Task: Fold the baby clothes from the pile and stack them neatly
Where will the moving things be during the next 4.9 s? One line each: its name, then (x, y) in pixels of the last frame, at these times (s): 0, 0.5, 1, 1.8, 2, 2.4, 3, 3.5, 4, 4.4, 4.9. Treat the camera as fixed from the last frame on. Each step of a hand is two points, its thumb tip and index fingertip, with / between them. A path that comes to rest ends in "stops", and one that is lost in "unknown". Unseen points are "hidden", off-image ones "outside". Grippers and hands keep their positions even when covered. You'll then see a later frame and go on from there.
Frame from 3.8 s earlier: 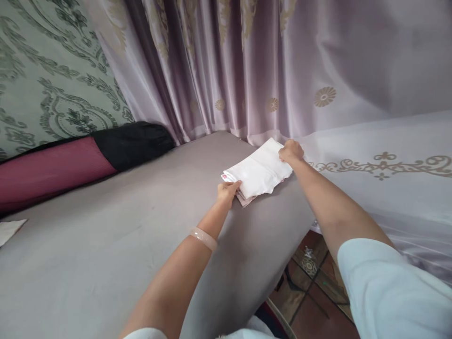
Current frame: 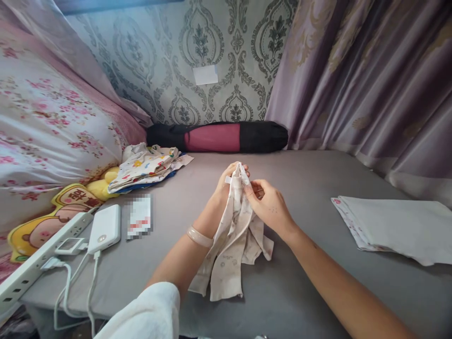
pale pink patterned long-sleeve baby shirt: (233, 235) (239, 225) (255, 216) (260, 189) (255, 170) (256, 149) (252, 168) (262, 171) (249, 217) (247, 210) (246, 215)
right hand: (245, 188)/(247, 189) (258, 185)/(258, 184) (311, 174)/(304, 175) (333, 139)/(330, 142) (323, 129)/(318, 135) (315, 125)/(312, 132) (316, 127)/(309, 128) (366, 120)/(354, 119) (277, 179)/(274, 179) (272, 176)/(271, 177) (256, 175)/(257, 175)

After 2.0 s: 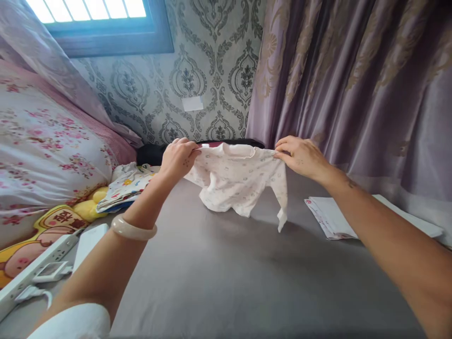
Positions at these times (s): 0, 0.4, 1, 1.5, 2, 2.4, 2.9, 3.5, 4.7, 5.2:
pale pink patterned long-sleeve baby shirt: (235, 179) (235, 162) (234, 178) (238, 178) (236, 225) (234, 219) (234, 224) (233, 216) stops
left hand: (198, 147)/(198, 149) (205, 147)/(205, 150) (200, 147)/(204, 146) (184, 145)/(185, 143) (209, 189)/(210, 189) (210, 185)/(210, 187) (219, 186)/(218, 187) (208, 192)/(207, 187) (167, 195)/(168, 191) (193, 188)/(193, 186)
right hand: (276, 145)/(275, 149) (273, 143)/(274, 148) (274, 144)/(271, 145) (292, 139)/(290, 139) (257, 187)/(256, 188) (254, 185)/(253, 186) (241, 186)/(242, 186) (257, 191)/(255, 191) (299, 193)/(298, 189) (271, 188)/(269, 186)

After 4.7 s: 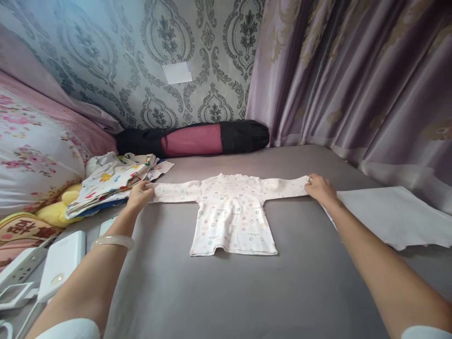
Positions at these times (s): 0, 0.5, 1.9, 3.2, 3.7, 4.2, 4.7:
left hand: (154, 191)/(155, 186) (185, 182)/(185, 178) (196, 238)/(188, 248) (279, 248)/(275, 253) (226, 205)/(218, 195) (226, 197)/(220, 190) (230, 187)/(225, 179)
right hand: (309, 185)/(308, 179) (277, 180)/(273, 177) (274, 240)/(283, 248) (267, 197)/(263, 200) (238, 207)/(244, 195) (242, 200)/(246, 191) (235, 186)/(237, 178)

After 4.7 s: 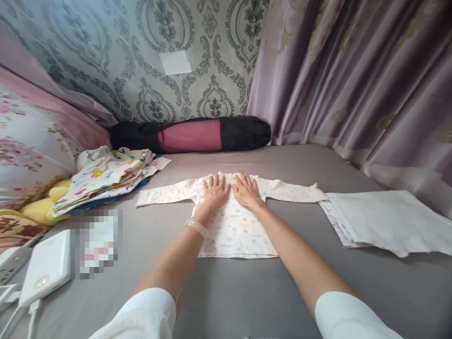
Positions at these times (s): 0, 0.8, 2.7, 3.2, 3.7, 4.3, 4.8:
left hand: (229, 186)/(223, 177) (235, 191)/(237, 183) (211, 185)/(211, 176) (207, 182)/(208, 178) (210, 188)/(215, 184) (209, 188)/(213, 183) (222, 190)/(220, 182)
right hand: (234, 185)/(236, 176) (310, 191)/(313, 186) (247, 168)/(245, 168) (215, 178)/(214, 185) (217, 188)/(224, 179) (246, 185)/(257, 178) (232, 183)/(236, 174)

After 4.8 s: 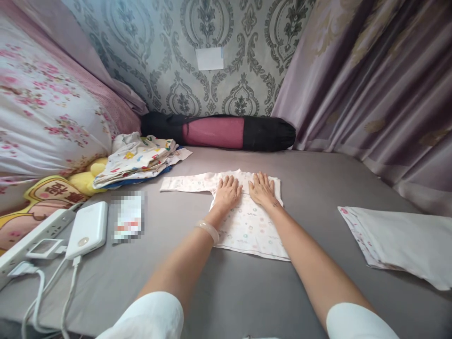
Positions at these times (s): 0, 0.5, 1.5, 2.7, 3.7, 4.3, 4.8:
left hand: (240, 187)/(238, 179) (233, 183)/(233, 177) (241, 187)/(235, 179) (173, 178)/(169, 174) (237, 164)/(237, 162) (237, 180)/(236, 175) (244, 184)/(240, 175)
right hand: (250, 181)/(255, 174) (239, 180)/(239, 171) (258, 182)/(264, 175) (220, 182)/(222, 173) (249, 180)/(249, 175) (265, 181)/(261, 175) (268, 187)/(271, 173)

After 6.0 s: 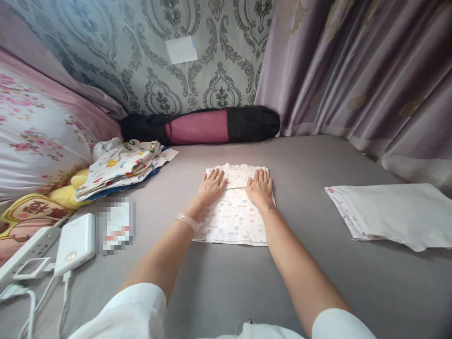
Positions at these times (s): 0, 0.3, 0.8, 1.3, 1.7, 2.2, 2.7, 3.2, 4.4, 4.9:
pale pink patterned long-sleeve baby shirt: (236, 204) (236, 204) (236, 204) (236, 204) (237, 207) (238, 210) (239, 225) (238, 203) (238, 192) (238, 192)
left hand: (227, 180)/(224, 172) (226, 184)/(222, 173) (217, 206)/(218, 193) (206, 222)/(202, 209) (200, 231)/(191, 236) (199, 230)/(190, 224) (192, 241)/(190, 239) (198, 200)/(202, 190) (210, 176)/(212, 176) (229, 188)/(227, 176)
right hand: (251, 179)/(257, 171) (249, 183)/(255, 173) (257, 205)/(259, 190) (274, 222)/(277, 211) (280, 234)/(286, 239) (282, 233)/(285, 224) (298, 249)/(293, 244) (296, 209)/(281, 192) (280, 177)/(267, 175) (249, 185)/(247, 176)

